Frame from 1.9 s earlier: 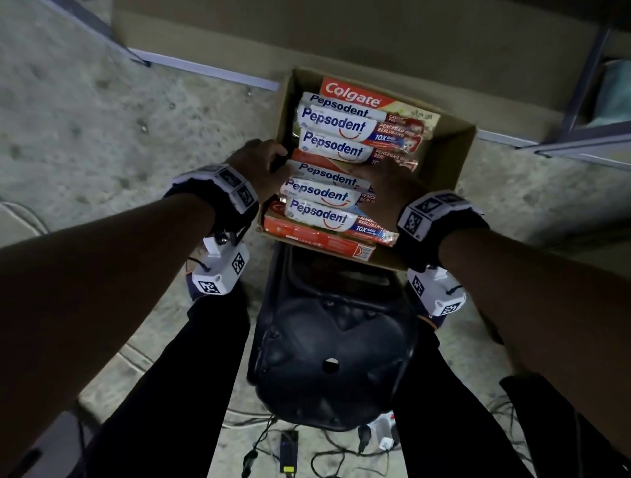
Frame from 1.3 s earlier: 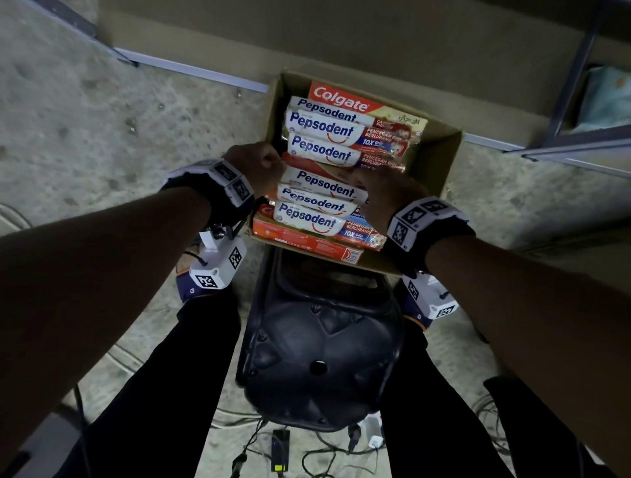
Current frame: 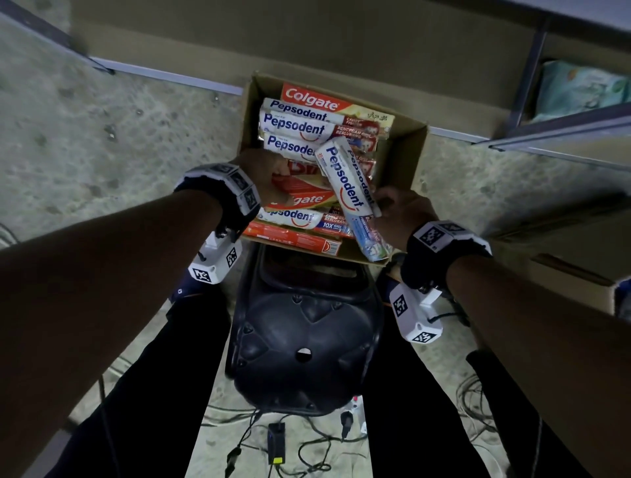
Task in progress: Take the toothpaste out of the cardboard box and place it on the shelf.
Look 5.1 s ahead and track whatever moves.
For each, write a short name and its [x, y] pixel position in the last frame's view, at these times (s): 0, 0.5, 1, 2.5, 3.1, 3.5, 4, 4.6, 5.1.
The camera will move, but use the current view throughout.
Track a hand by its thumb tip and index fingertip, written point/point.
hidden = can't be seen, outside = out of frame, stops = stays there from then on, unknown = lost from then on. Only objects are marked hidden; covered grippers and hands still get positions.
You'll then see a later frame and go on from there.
white and light-blue Pepsodent pack: [353, 197] [363, 210] [350, 189] [354, 195] [377, 210] [424, 239] hidden hidden hidden
red and yellow Colgate box: [301, 193] [286, 205] [290, 180] [302, 183] [289, 213] [282, 243] hidden hidden hidden
left hand: [293, 200]/[285, 175] [269, 215]/[256, 212] [271, 213]/[263, 206] [308, 207]/[294, 178] [302, 245]/[289, 213] [298, 286]/[285, 235] unknown
right hand: [369, 212]/[372, 194] [373, 236]/[374, 217] [353, 218]/[352, 207] [340, 210]/[371, 187] [350, 229]/[375, 202] [381, 257]/[413, 219] unknown

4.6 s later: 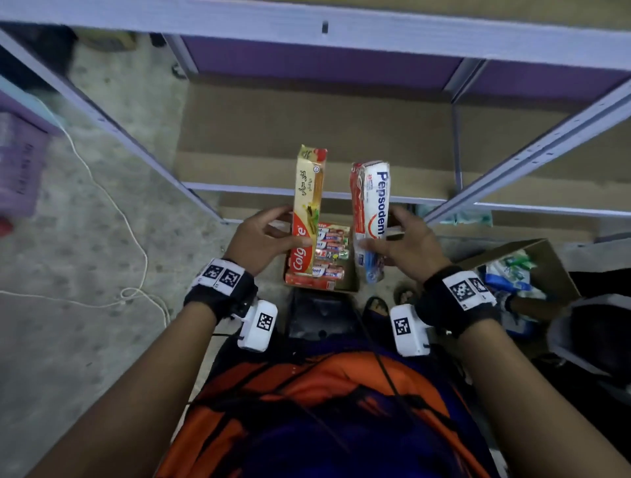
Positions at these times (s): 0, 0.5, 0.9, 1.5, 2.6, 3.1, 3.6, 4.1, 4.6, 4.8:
white and light-blue Pepsodent pack: [371, 219] [405, 132] outside outside outside outside outside hidden hidden hidden
red and yellow Colgate box: [307, 210] [301, 110] outside outside outside outside outside hidden hidden hidden
left hand: [310, 239]/[301, 206] [306, 148]/[286, 102] outside outside outside outside [305, 81]/[307, 55] [301, 208]/[298, 202] [295, 256]/[293, 257] [297, 259]/[296, 258]
right hand: [360, 241]/[372, 213] [389, 162]/[406, 123] outside outside outside outside [405, 98]/[404, 82] [366, 211]/[363, 208] [338, 256]/[338, 257] [333, 259]/[334, 260]

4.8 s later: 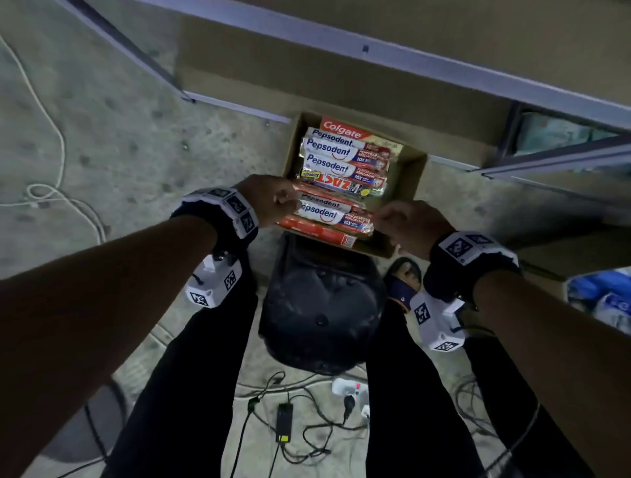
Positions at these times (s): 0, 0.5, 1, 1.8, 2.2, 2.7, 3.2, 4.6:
white and red Pepsodent 10X pack: [333, 215] [334, 213] [333, 214] [334, 215] [330, 225] [305, 215] [313, 199] [317, 198]
red-sided Colgate box: [330, 197] [330, 197] [328, 193] [330, 194] [334, 196] [361, 195] [372, 196] [359, 196]
left hand: [297, 204]/[297, 201] [310, 199]/[307, 189] [315, 209]/[310, 195] [318, 216]/[314, 199] [310, 223]/[315, 204] [293, 219]/[283, 205] [303, 216]/[297, 207] [321, 206]/[314, 190]
right hand: [370, 219]/[372, 221] [354, 202]/[359, 196] [345, 200]/[354, 197] [344, 199]/[354, 197] [351, 201]/[357, 195] [383, 210]/[388, 210] [373, 229]/[372, 239] [347, 206]/[360, 201]

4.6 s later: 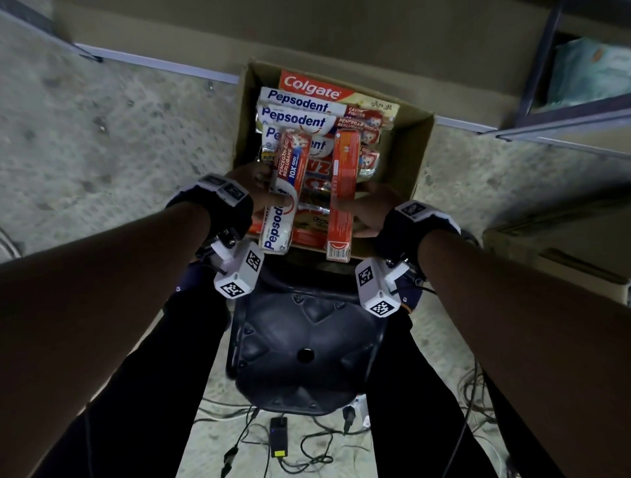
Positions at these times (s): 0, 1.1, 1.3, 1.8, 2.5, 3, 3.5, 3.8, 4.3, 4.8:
white and red Pepsodent 10X pack: [286, 191] [281, 251] [270, 321] hidden hidden hidden hidden hidden hidden hidden
red-sided Colgate box: [343, 194] [393, 260] [503, 349] hidden hidden hidden hidden hidden hidden hidden
left hand: [291, 202]/[280, 179] [279, 270]/[278, 212] [266, 337]/[262, 223] unknown
right hand: [327, 202]/[345, 192] [368, 273]/[373, 237] [434, 352]/[433, 264] unknown

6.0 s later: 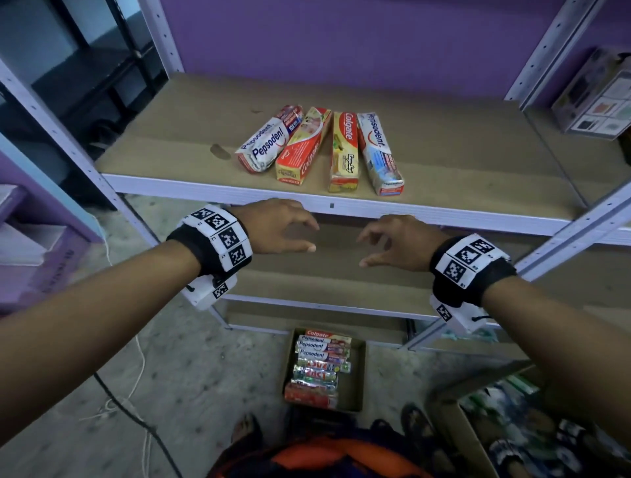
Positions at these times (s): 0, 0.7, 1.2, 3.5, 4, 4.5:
red-sided Colgate box: [311, 396] [311, 396] [311, 396] [336, 380] [335, 379] [332, 371]
left hand: [314, 247]/[318, 229] [302, 357]/[305, 355] [299, 373]/[297, 376] unknown
right hand: [360, 265]/[360, 245] [347, 369]/[351, 364] [334, 388]/[336, 391] [348, 401]/[349, 395] [347, 402]/[347, 396] [341, 394]/[341, 396]

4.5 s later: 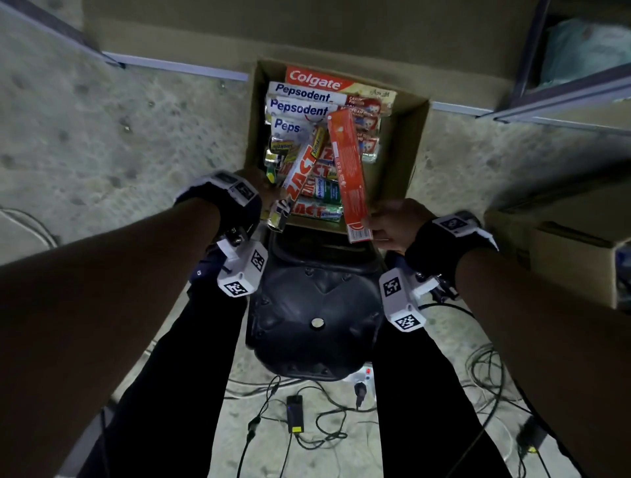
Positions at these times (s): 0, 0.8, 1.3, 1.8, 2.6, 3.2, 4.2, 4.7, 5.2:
red-sided Colgate box: [349, 175] [342, 183] [341, 184] [346, 185] [401, 209] hidden hidden hidden hidden
Zact Smokers toothpaste box: [298, 175] [298, 186] [298, 187] [298, 184] [290, 212] hidden hidden hidden hidden
left hand: [279, 185]/[273, 195] [290, 202]/[288, 202] [301, 197]/[289, 181] [303, 202]/[298, 188] [301, 255]/[296, 217] unknown
right hand: [363, 220]/[361, 220] [348, 227]/[351, 225] [323, 195]/[347, 186] [326, 196]/[336, 192] [365, 238]/[376, 209] unknown

